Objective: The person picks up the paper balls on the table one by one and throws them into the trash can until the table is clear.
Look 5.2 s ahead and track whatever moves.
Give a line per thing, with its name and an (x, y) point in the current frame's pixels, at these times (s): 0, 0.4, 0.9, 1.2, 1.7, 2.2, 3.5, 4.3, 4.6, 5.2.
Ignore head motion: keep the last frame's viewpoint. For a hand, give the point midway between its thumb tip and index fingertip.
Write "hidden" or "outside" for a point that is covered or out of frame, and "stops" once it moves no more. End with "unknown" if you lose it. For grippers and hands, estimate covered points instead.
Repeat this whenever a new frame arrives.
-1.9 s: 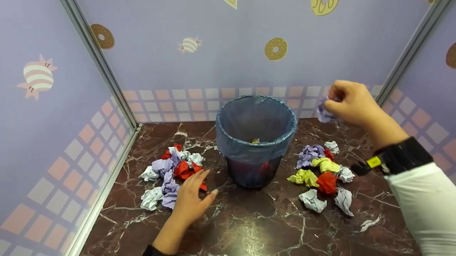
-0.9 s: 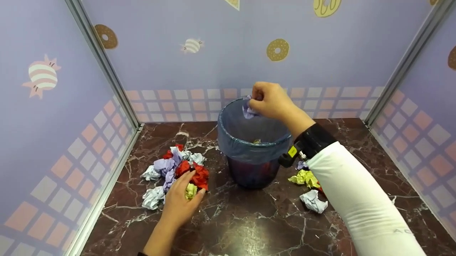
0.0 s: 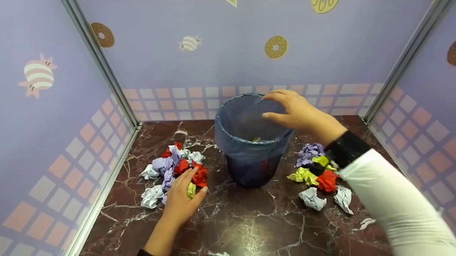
pale blue crumpled paper ball: (343, 198) (343, 198) (343, 198) (342, 195) (346, 196) hidden hidden (348, 121) (316, 82) (254, 101)
left hand: (200, 175) (224, 179) (249, 192) (259, 195) unknown
right hand: (261, 105) (301, 123) (329, 174) (329, 191) (338, 194) (343, 190) (344, 186) (339, 106) (305, 85) (249, 103)

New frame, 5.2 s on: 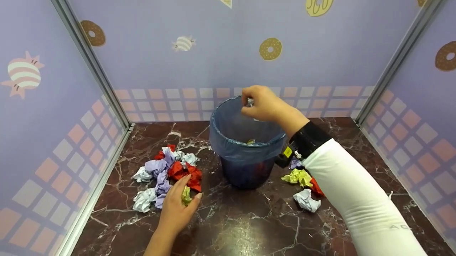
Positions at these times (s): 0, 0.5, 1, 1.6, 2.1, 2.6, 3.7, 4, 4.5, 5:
pale blue crumpled paper ball: (307, 201) (307, 201) (307, 201) (307, 201) (300, 200) (301, 201) hidden hidden hidden (314, 132)
left hand: (194, 182) (196, 184) (205, 187) (234, 195) (249, 200) (246, 199) (235, 196) (230, 196) (214, 196) (197, 195)
right hand: (245, 105) (235, 106) (263, 105) (299, 156) (291, 195) (295, 196) (296, 196) (297, 196) (308, 175) (306, 122)

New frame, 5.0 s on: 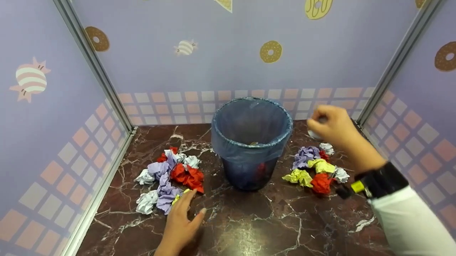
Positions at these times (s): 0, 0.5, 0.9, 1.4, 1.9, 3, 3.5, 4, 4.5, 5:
pale blue crumpled paper ball: (314, 132) (277, 106) (263, 113) hidden hidden hidden hidden hidden hidden hidden
left hand: (199, 196) (185, 199) (183, 200) (185, 199) (200, 196) (246, 203) (241, 204) (237, 203) (235, 203) (232, 202)
right hand: (307, 123) (269, 98) (253, 108) (257, 113) (276, 106) (313, 179) (314, 184) stops

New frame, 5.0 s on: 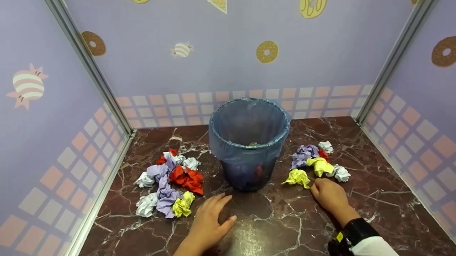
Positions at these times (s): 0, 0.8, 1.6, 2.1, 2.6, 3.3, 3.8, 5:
red crumpled paper ball: hidden (328, 140) (270, 89) (234, 107) (229, 114) hidden hidden hidden
left hand: (232, 203) (216, 201) (188, 190) (181, 193) (181, 196) (186, 195) (216, 195) (241, 201)
right hand: (314, 185) (319, 143) (267, 93) (232, 110) (221, 117) (253, 108) (309, 124) (324, 168)

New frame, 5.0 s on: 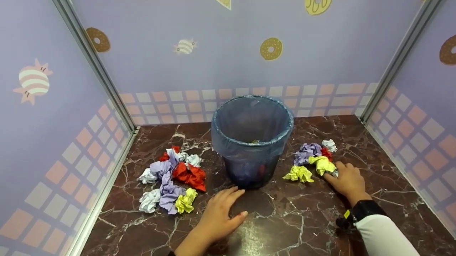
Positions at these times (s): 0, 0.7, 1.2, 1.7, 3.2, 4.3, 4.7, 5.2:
pale blue crumpled paper ball: (335, 173) hidden hidden (346, 156) (244, 102) hidden hidden hidden
left hand: (243, 198) (239, 199) (233, 197) (236, 192) (180, 185) (180, 188) (198, 187) (236, 200)
right hand: (327, 166) (328, 169) (328, 168) (337, 155) (242, 107) (232, 113) (268, 105) (312, 134)

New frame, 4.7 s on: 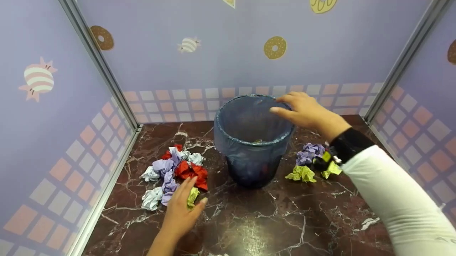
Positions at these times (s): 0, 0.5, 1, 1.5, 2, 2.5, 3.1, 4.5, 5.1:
yellow crumpled paper ball: (331, 169) (331, 169) (323, 167) (322, 170) hidden hidden hidden (267, 85) (235, 111)
left hand: (200, 185) (238, 199) (249, 207) (244, 207) (240, 206) (239, 207) (236, 202) (197, 170) (183, 175)
right hand: (271, 105) (315, 134) (318, 165) (318, 170) (318, 170) (319, 171) (323, 170) (269, 86) (234, 111)

